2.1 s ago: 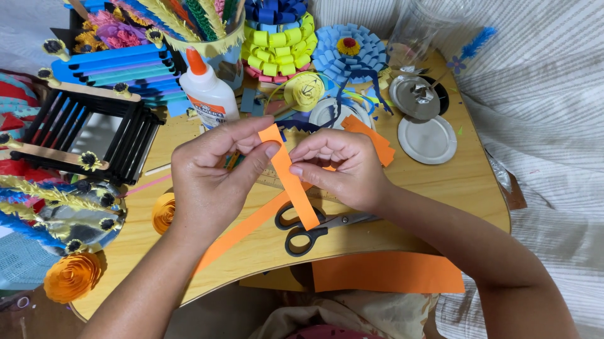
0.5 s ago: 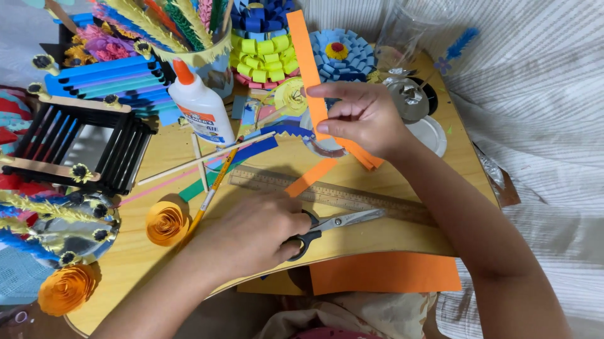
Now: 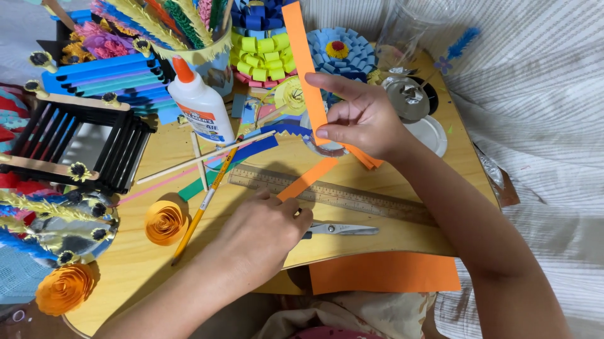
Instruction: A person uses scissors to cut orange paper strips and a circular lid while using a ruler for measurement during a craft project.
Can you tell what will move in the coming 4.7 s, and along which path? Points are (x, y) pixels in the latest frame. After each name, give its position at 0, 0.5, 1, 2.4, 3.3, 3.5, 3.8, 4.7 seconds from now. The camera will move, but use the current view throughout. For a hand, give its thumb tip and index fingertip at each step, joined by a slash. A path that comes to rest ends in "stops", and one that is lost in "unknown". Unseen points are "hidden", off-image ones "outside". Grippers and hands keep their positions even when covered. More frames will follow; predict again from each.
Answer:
black-handled scissors: (317, 229) (294, 203) (272, 170) (301, 212) (310, 221) stops
orange paper strip: (307, 73) (320, 71) (319, 84) (304, 95) (272, 143) (282, 150) (293, 142) (292, 159)
left hand: (270, 233)/(297, 224) (253, 218)/(288, 189) (234, 196)/(263, 145) (255, 227)/(286, 207) (268, 145)/(277, 148) (278, 158)/(288, 161) (290, 175)/(283, 169) (288, 183)/(284, 181)
right hand: (318, 132)/(308, 79) (336, 103)/(327, 68) (329, 106)/(324, 76) (311, 120)/(307, 92) (312, 135)/(274, 139) (313, 137)/(281, 127) (323, 145)/(294, 127) (301, 148)/(302, 129)

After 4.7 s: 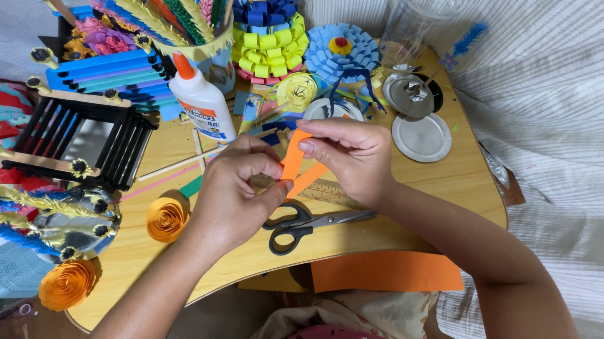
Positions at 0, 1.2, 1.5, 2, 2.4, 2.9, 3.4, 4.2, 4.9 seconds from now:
black-handled scissors: (311, 222) (311, 224) (311, 225) (298, 204) (276, 176) (285, 183) (279, 190) (319, 218) (328, 220)
orange paper strip: (293, 158) (326, 113) (330, 123) (341, 120) (340, 123) (320, 142) (314, 143) hidden hidden
orange paper strip: (302, 183) (302, 183) (302, 183) (302, 183) (302, 183) (302, 183) (302, 183) (299, 183) (235, 214)
left hand: (290, 183)/(285, 181) (278, 233)/(293, 214) (269, 229)/(289, 217) (254, 227)/(286, 200) (227, 203)/(269, 159) (244, 207)/(279, 166) (229, 208)/(283, 183) (290, 234)/(292, 223) (292, 230)/(302, 235)
right hand: (302, 148)/(303, 128) (326, 95)/(327, 87) (329, 105)/(329, 94) (337, 102)/(338, 93) (337, 105)/(336, 96) (314, 122)/(312, 118) (309, 124)/(307, 120) (309, 178)/(303, 167) (303, 198)/(301, 195)

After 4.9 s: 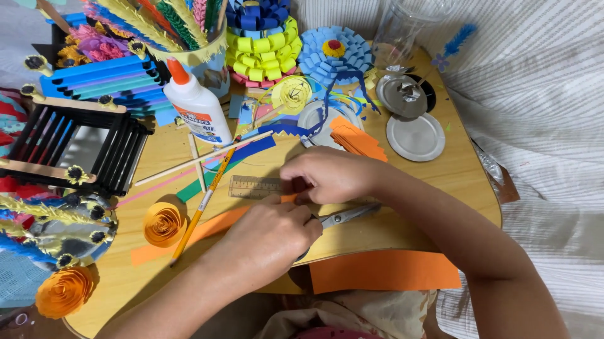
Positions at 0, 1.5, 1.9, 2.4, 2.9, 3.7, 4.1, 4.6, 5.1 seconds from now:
orange paper strip: (230, 218) (315, 134) (302, 149) (286, 185) (288, 183) (283, 187) (278, 180) (280, 184) (273, 182)
left hand: (289, 233)/(299, 237) (319, 199)/(321, 200) (298, 173)/(291, 180) (269, 159)/(257, 136) (263, 155)/(260, 137) (258, 150)/(255, 140) (255, 146)/(254, 137) (256, 148)/(256, 139) (243, 139)/(241, 132)
right hand: (299, 200)/(297, 197) (328, 103)/(310, 74) (299, 153)/(282, 150) (280, 191)/(280, 195) (284, 172)/(283, 154) (280, 172)/(274, 154) (278, 178)/(277, 153) (280, 175)/(277, 157) (278, 185)/(273, 180)

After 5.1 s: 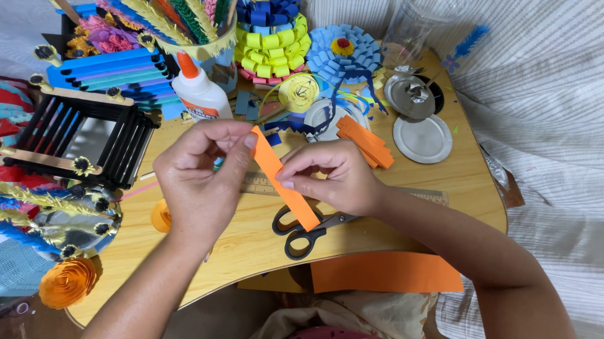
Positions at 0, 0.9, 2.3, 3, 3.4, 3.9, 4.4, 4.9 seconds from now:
black-handled scissors: (324, 222) (324, 222) (330, 223) (266, 167) (269, 166) (276, 177) (295, 208) (299, 214)
orange paper strip: (283, 180) (296, 121) (331, 88) (335, 78) (328, 85) (312, 104) (322, 94) (305, 116)
left hand: (252, 136)/(250, 129) (300, 173)/(302, 177) (288, 234)/(309, 227) (212, 187)/(256, 145) (222, 187)/(258, 144) (230, 196)/(270, 156) (257, 221)/(270, 205) (275, 211)/(268, 216)
right hand: (285, 184)/(280, 178) (295, 147)/(289, 119) (332, 100)/(330, 75) (339, 103)/(334, 67) (332, 110)/(327, 76) (317, 131)/(309, 95) (327, 118)/(321, 87) (327, 121)/(302, 105)

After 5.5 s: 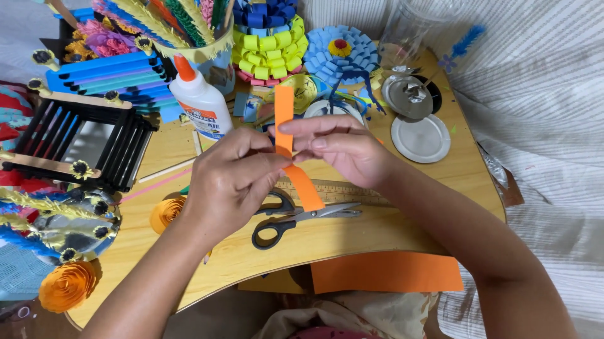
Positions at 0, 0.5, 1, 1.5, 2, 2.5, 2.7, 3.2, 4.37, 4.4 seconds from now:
black-handled scissors: (297, 218) (297, 218) (297, 218) (297, 218) (297, 218) (298, 218) (301, 220) (302, 221) (280, 189) (280, 189)
orange paper strip: (285, 151) (293, 149) (293, 149) (292, 157) (298, 149) (322, 128) (331, 126) (337, 126) (323, 145) (323, 146)
left hand: (281, 163)/(290, 160) (287, 174)/(286, 172) (288, 174)/(284, 178) (286, 163)/(271, 108) (292, 172)/(295, 180) (279, 239)/(282, 220) (267, 234)/(281, 218) (264, 235)/(275, 217) (238, 208)/(271, 170) (239, 208)/(273, 170)
right hand: (314, 145)/(284, 128) (297, 158)/(291, 138) (301, 148)/(300, 119) (297, 149)/(296, 122) (307, 133)/(318, 118) (321, 112)/(332, 97) (329, 108)/(335, 94) (337, 106)/(338, 92) (319, 126)/(321, 115) (317, 127)/(319, 117)

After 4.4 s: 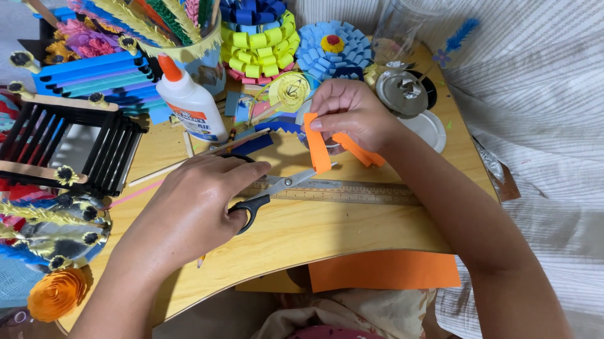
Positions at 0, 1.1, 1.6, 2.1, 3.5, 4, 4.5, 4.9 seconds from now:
black-handled scissors: (275, 188) (291, 217) (304, 217) (306, 218) (304, 212) (296, 212) (297, 227) (251, 124)
orange paper strip: (317, 144) (354, 130) (361, 142) hidden hidden hidden hidden hidden
stack of short orange paper pieces: (358, 150) (358, 150) (358, 150) (360, 139) (405, 122) (406, 129) (406, 139) (406, 139)
round silver lid: (324, 128) (324, 128) (324, 128) (324, 128) (324, 128) (325, 126) (335, 137) (320, 145)
left hand: (233, 209)/(267, 169) (254, 235)/(260, 219) (269, 227)/(279, 223) (259, 224)/(285, 222) (268, 223)/(276, 219) (262, 223)/(272, 216) (258, 242)/(271, 223) (254, 162)/(244, 115)
right hand: (311, 125)/(312, 114) (346, 117)/(346, 106) (355, 136)/(355, 120) (354, 158)/(359, 125) (403, 136)/(411, 117) (334, 153)/(320, 106) (339, 121)/(329, 86) (324, 122)/(325, 89)

